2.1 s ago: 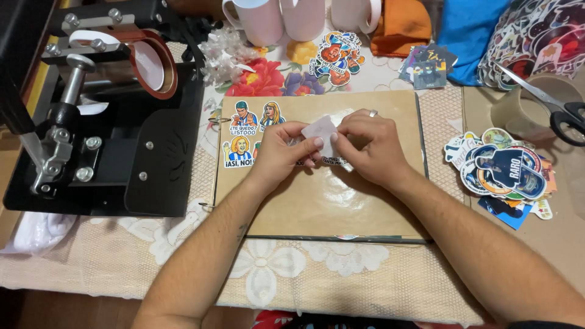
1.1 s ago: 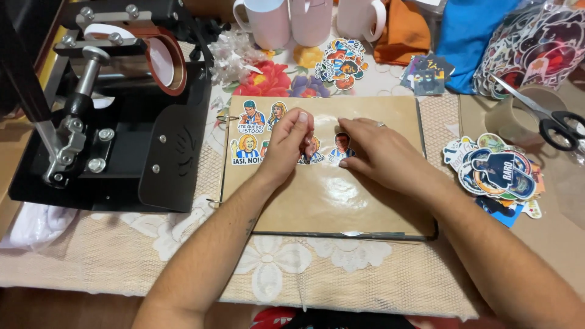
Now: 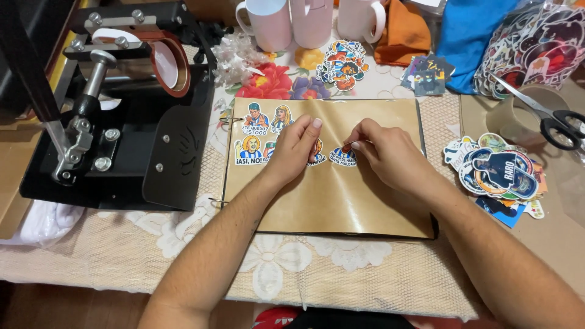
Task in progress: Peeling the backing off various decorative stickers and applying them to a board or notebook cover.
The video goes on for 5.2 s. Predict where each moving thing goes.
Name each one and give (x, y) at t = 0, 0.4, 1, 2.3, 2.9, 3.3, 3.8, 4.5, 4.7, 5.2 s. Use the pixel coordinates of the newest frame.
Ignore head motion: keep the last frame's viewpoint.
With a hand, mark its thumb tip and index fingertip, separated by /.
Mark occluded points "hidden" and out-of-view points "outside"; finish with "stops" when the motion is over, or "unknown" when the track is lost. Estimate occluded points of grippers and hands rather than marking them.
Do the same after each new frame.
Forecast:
dark-haired man in striped jersey sticker: (344, 153) (352, 152) (358, 148) (351, 157) (354, 156) (356, 109) (339, 72) stops
long-haired blonde woman sticker: (282, 119) (282, 119) (282, 119) (282, 119) (282, 119) (282, 119) (282, 119) (273, 117) (271, 115) (303, 92)
left hand: (317, 119)/(317, 143) (318, 124)/(326, 136) (328, 136)/(347, 140) (352, 160)/(352, 160) (350, 164)/(347, 163) (337, 162)/(354, 160) (356, 176)/(354, 184) (360, 187)/(350, 190) (359, 186)/(350, 189) (351, 176)/(355, 172)
right hand: (355, 143)/(353, 142) (370, 153)/(371, 160) (379, 148)/(377, 163) (363, 154)/(359, 159) (365, 153)/(361, 157) (369, 116)/(366, 114) (293, 123)/(286, 108) (275, 120)/(278, 119) (274, 111)/(278, 111) (320, 79)/(314, 84)

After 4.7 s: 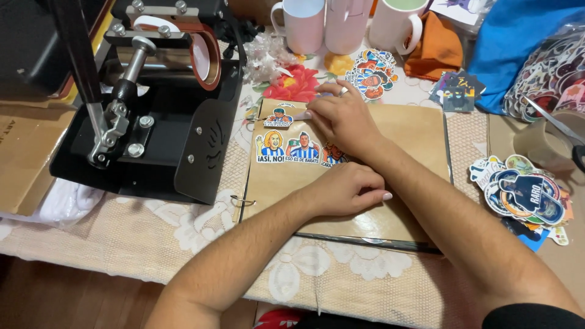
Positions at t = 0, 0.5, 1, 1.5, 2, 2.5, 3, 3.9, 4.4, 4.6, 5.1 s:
long-haired blonde woman sticker: (303, 116) (339, 96) (385, 115) (368, 126) (357, 152) (362, 153) (357, 157) (388, 124) (363, 78) stops
left hand: (390, 195)/(379, 198) (382, 184)/(386, 181) (371, 151)/(371, 155) (366, 141)/(367, 139) (377, 154)/(371, 153) (380, 153)/(380, 157) (377, 161)/(369, 162) (348, 138)/(357, 146) (302, 116)/(308, 109) (297, 116)/(304, 109) (305, 118)/(314, 111)
right hand: (307, 112)/(310, 112) (358, 85)/(351, 89) (402, 124)/(397, 122) (386, 134)/(385, 130) (374, 147)/(369, 147) (380, 143)/(374, 145) (376, 147)/(369, 150) (414, 120)/(405, 121) (348, 133)/(348, 92) (339, 175)/(330, 137) (336, 149)/(337, 149)

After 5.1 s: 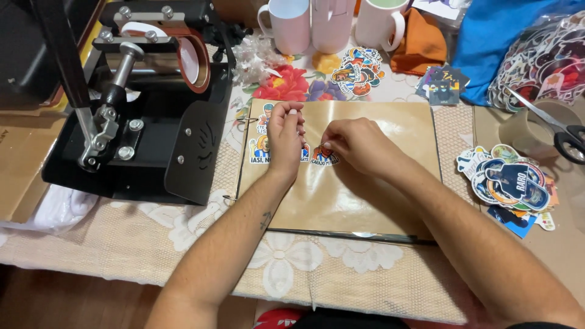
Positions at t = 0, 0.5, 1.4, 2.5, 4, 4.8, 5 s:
orange-haired character 'Carajo' sticker: (324, 154) (346, 151) (360, 144) (351, 155) (357, 150) (350, 74) (350, 74)
left hand: (294, 115)/(302, 108) (304, 121)/(313, 120) (324, 127)/(336, 129) (365, 153)/(355, 154) (359, 151)/(354, 155) (381, 205)/(379, 191) (379, 215)/(375, 206)
right hand: (325, 145)/(327, 145) (363, 147)/(358, 158) (378, 144)/(387, 116) (372, 142)/(368, 142) (381, 135)/(376, 137) (318, 123)/(311, 106) (299, 160)/(281, 124)

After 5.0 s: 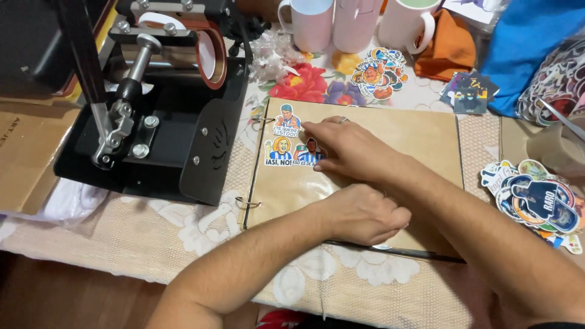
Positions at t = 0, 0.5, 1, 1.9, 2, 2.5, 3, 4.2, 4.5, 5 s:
man with flag 'Eso es de...' sticker: (307, 153) (311, 155) (311, 148) (401, 160) (399, 159) (394, 161) (395, 162) (405, 160) (402, 158) (413, 99)
left hand: (400, 228)/(395, 217) (399, 227)/(383, 222) (402, 222)/(391, 217) (372, 143)/(372, 162) (376, 145)/(378, 154) (394, 173)/(388, 172) (405, 169)/(396, 177) (396, 184)/(395, 175) (392, 171)/(391, 174) (395, 180)/(403, 183)
right hand: (317, 165)/(301, 126) (308, 151)/(310, 145) (315, 141)/(318, 138) (418, 175)/(412, 182) (417, 177)/(409, 180) (408, 158)/(405, 166) (414, 156)/(406, 166) (424, 152)/(417, 160) (422, 151)/(416, 158) (421, 102)/(416, 100)

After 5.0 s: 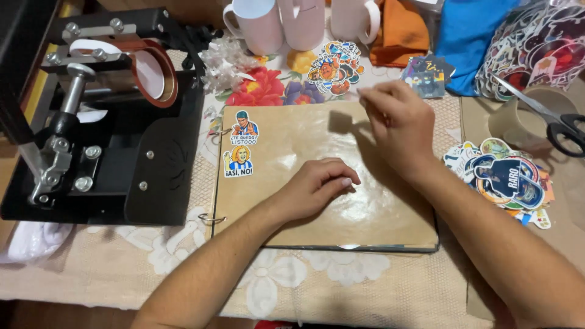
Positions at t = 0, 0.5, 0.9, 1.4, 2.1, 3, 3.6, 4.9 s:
man with flag 'Eso es de...' sticker: (358, 93) (314, 76) (314, 76) (314, 76) (314, 76) hidden hidden hidden
blonde woman '¡Así, no!' sticker: (239, 162) (239, 162) (239, 162) (236, 147) (264, 107) (329, 71) stops
capped man '¿Te quedó? Listooo' sticker: (243, 128) (243, 128) (243, 128) (243, 128) (243, 128) (243, 128) (250, 105) (334, 159)
left hand: (350, 179)/(360, 181) (357, 205)/(343, 211) (358, 212)/(359, 209) (355, 206)/(358, 209) (355, 199)/(356, 198) (357, 206)/(350, 205) (356, 207)/(351, 204) (342, 162)/(328, 172)
right hand: (366, 96)/(361, 94) (241, 164)/(239, 146) (236, 181)/(229, 158) (236, 146)/(246, 146) (268, 101)/(270, 108) (246, 158)/(234, 129) (255, 104)/(255, 103) (343, 154)/(342, 164)

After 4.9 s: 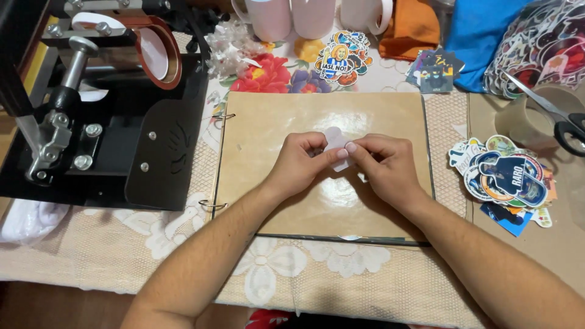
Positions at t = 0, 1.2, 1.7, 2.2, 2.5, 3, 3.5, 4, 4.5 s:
capped man '¿Te quedó? Listooo' sticker: (336, 148) (347, 146) (345, 142) (346, 42) (338, 57) stops
left hand: (345, 151)/(330, 161) (338, 153)/(347, 153) (340, 151)/(346, 146) (345, 169)/(346, 177) (349, 185)/(334, 193) (347, 191)/(338, 195) (345, 194)/(329, 197) (345, 195)/(331, 198) (224, 146)/(217, 157)
right hand: (347, 142)/(345, 153) (362, 137)/(354, 142) (361, 135)/(355, 138) (348, 65)/(340, 42) (250, 141)/(240, 131) (225, 149)/(233, 143) (223, 145)/(231, 145) (232, 145)/(234, 145) (237, 143)/(249, 143)

